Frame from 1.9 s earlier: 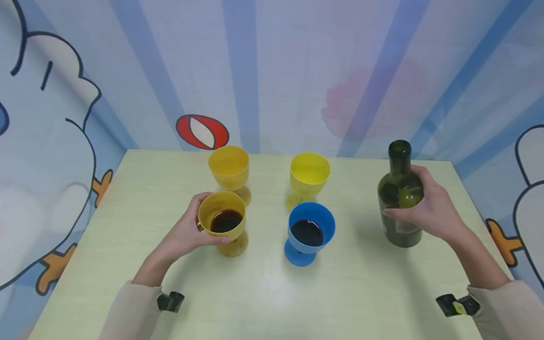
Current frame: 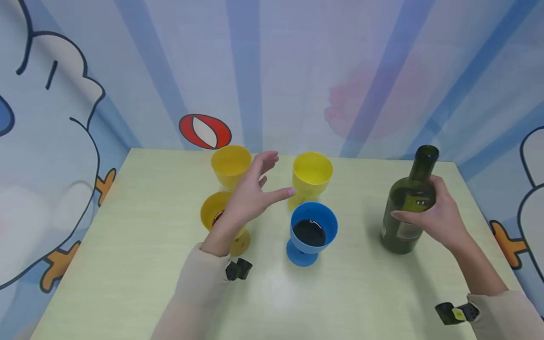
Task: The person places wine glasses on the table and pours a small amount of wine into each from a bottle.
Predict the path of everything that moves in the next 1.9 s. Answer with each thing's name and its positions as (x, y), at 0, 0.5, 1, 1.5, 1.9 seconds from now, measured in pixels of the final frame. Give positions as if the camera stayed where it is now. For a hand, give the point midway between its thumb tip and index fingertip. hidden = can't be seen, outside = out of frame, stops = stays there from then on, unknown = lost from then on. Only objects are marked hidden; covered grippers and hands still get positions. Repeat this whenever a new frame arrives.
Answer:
left hand: (284, 170) (306, 165) (309, 165) stops
right hand: (397, 191) (396, 193) (400, 194) (407, 196) (409, 196)

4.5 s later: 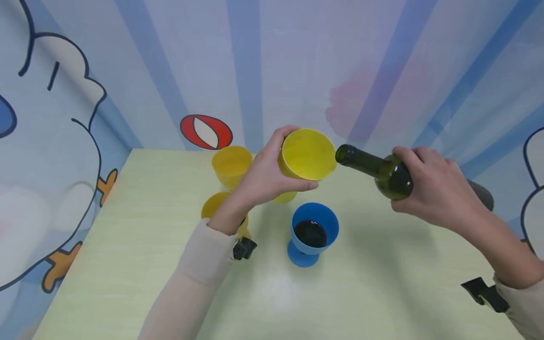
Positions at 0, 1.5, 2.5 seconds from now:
dark green wine bottle: (412, 179) (438, 161) (439, 153)
right hand: (384, 177) (388, 163) (389, 159)

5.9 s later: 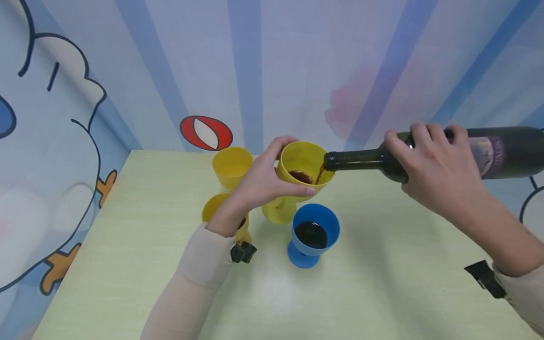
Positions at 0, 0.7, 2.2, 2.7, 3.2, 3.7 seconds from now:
dark green wine bottle: hidden (422, 165) (416, 188) (412, 198) (411, 201) (410, 202)

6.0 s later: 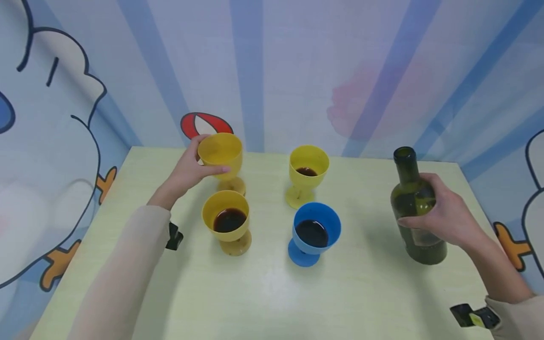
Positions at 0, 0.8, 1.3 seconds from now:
dark green wine bottle: (416, 210) (414, 204) (411, 196)
golden-yellow plastic goblet: (224, 161) (206, 151) (226, 145)
left hand: (224, 153) (209, 140) (227, 138)
right hand: (397, 195) (394, 191) (390, 183)

